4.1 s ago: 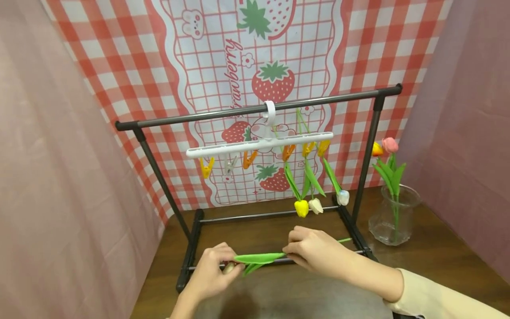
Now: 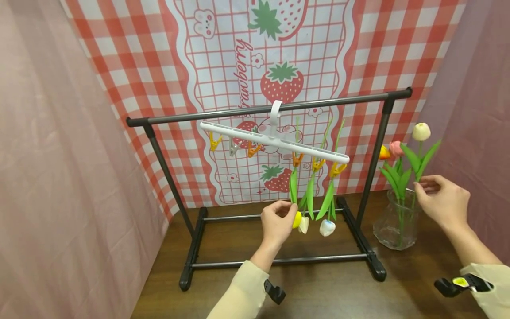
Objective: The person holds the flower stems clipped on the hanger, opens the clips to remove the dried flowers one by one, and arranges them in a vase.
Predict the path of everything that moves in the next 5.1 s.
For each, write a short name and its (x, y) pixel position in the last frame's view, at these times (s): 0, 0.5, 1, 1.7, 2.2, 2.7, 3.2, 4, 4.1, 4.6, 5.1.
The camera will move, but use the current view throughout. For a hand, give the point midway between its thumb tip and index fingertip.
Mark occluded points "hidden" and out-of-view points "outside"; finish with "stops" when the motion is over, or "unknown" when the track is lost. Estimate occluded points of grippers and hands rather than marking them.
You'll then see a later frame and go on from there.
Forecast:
cream white tulip: (418, 170) (416, 178) stops
yellow tulip: (294, 185) (295, 185) (295, 186) (295, 186) (299, 186) (300, 186) (301, 188) (300, 191) (299, 192) (282, 210) (270, 242)
left hand: (301, 205) (301, 205) (303, 205) (303, 204) (306, 204) (307, 205) (308, 206) (310, 209) (307, 210) (288, 231) (261, 268)
right hand: (421, 181) (419, 185) (434, 168) (372, 169) (345, 173) (313, 173) (306, 162) (304, 158) (302, 158) stops

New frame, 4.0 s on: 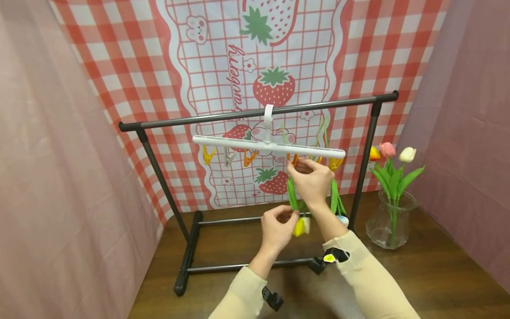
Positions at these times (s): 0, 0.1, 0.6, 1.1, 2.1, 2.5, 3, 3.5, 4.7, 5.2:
yellow tulip: (292, 192) (290, 194) (274, 212) (260, 245) (259, 247) (268, 244) (273, 240) (281, 232) (365, 152) (411, 133)
cream white tulip: (305, 215) (305, 215) (305, 215) (305, 215) (305, 215) (305, 215) (305, 215) (305, 215) (305, 215) (308, 189)
left hand: (303, 210) (300, 211) (282, 232) (256, 270) (240, 263) (250, 255) (255, 246) (264, 238) (305, 205) (313, 210)
right hand: (296, 160) (295, 161) (291, 163) (293, 163) (285, 217) (285, 239) (290, 238) (299, 227) (377, 161) (415, 141)

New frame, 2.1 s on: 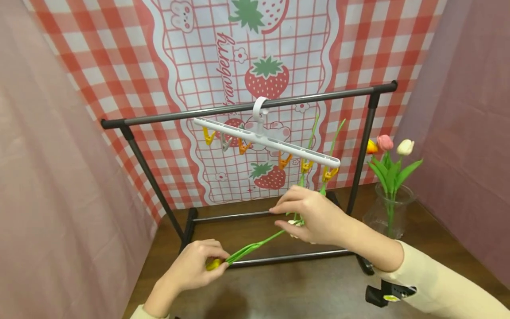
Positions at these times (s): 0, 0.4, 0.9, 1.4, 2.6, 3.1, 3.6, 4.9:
yellow tulip: (253, 246) (262, 243) (267, 239) (275, 231) (362, 148) (411, 127) (414, 134) (399, 166)
left hand: (234, 263) (244, 255) (248, 246) (257, 238) (301, 202) (309, 207) stops
right hand: (279, 216) (278, 239) (285, 237) (294, 227) (375, 157) (415, 135) (417, 143) (402, 176)

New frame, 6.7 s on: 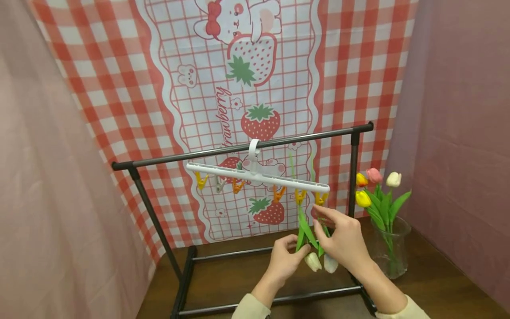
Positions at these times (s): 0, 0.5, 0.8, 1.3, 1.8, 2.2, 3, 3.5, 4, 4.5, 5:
cream white tulip: (304, 225) (304, 230) (308, 229) (309, 232) (304, 234) (292, 245) (255, 285) (269, 271) (273, 266) (274, 260) (275, 260)
left hand: (314, 244) (317, 247) (319, 249) (319, 251) (312, 253) (294, 267) (234, 289) (254, 267) (256, 264) (254, 262) (252, 262)
right hand: (317, 214) (304, 198) (306, 199) (306, 198) (301, 196) (302, 197) (297, 215) (277, 266) (282, 268) (288, 259) (291, 260)

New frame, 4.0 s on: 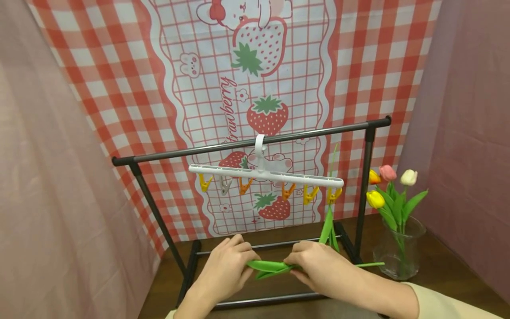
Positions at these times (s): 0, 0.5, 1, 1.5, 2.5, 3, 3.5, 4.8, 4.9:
cream white tulip: (280, 268) (282, 262) (283, 261) (294, 246) (346, 184) (392, 158) (416, 162) (410, 190) (409, 191)
pale blue tulip: (329, 223) (329, 223) (329, 223) (329, 223) (329, 223) (316, 216) (332, 219) (330, 222) (329, 222)
left hand: (263, 265) (261, 263) (259, 262) (266, 245) (305, 225) (330, 215) (332, 222) (336, 236) (336, 236)
right hand: (291, 270) (297, 261) (300, 262) (315, 249) (366, 194) (403, 170) (420, 175) (415, 203) (414, 204)

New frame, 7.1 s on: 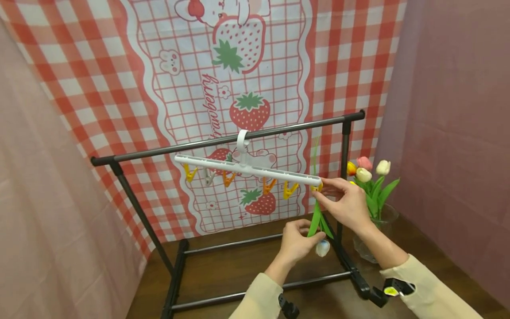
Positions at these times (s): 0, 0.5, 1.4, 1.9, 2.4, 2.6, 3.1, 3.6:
pale blue tulip: (317, 216) (317, 218) (304, 222) (286, 231) (276, 245) (275, 246) (281, 251) (285, 252)
left hand: (326, 231) (328, 231) (313, 237) (288, 247) (267, 257) (264, 258) (263, 256) (266, 254)
right hand: (320, 187) (317, 187) (316, 187) (315, 188) (314, 188) (315, 192) (309, 232) (309, 249)

